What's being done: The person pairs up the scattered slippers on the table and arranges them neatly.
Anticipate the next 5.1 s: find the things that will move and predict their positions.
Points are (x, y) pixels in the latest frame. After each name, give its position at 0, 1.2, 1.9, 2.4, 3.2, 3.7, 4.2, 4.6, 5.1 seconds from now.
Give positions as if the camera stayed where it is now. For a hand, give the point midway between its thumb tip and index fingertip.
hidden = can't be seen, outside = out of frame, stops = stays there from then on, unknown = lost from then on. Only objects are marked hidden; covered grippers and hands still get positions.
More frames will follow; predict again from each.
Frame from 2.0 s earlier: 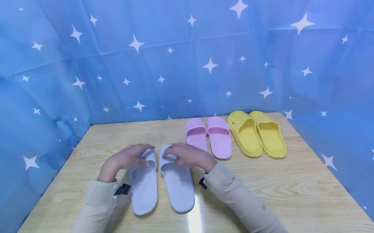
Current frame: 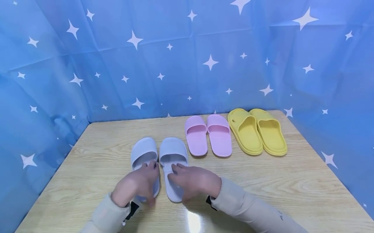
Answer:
light gray-blue slipper: (145, 167) (147, 158) (147, 158) (147, 157) (147, 157) (147, 156) (147, 155) (147, 154) (149, 149)
light gray-blue slipper: (174, 168) (173, 160) (173, 159) hidden hidden (173, 158) (173, 156) (173, 150) (173, 148)
left hand: (160, 185) (158, 173) (158, 173) (158, 172) (158, 173) (158, 172) (158, 171) (159, 171) (158, 168)
right hand: (182, 192) (177, 179) (177, 178) unknown

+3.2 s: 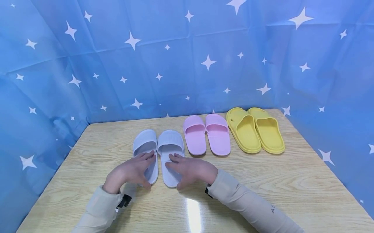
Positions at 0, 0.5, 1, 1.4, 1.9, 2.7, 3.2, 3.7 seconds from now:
light gray-blue slipper: (146, 157) (146, 156) (146, 155) (146, 154) (148, 149) (149, 142) (149, 141) (149, 139)
light gray-blue slipper: hidden (171, 157) (172, 155) (172, 150) (172, 148) (172, 143) (172, 140) (172, 138)
left hand: (157, 172) (157, 172) (157, 171) (158, 170) (158, 167) (158, 161) (158, 160) (157, 158)

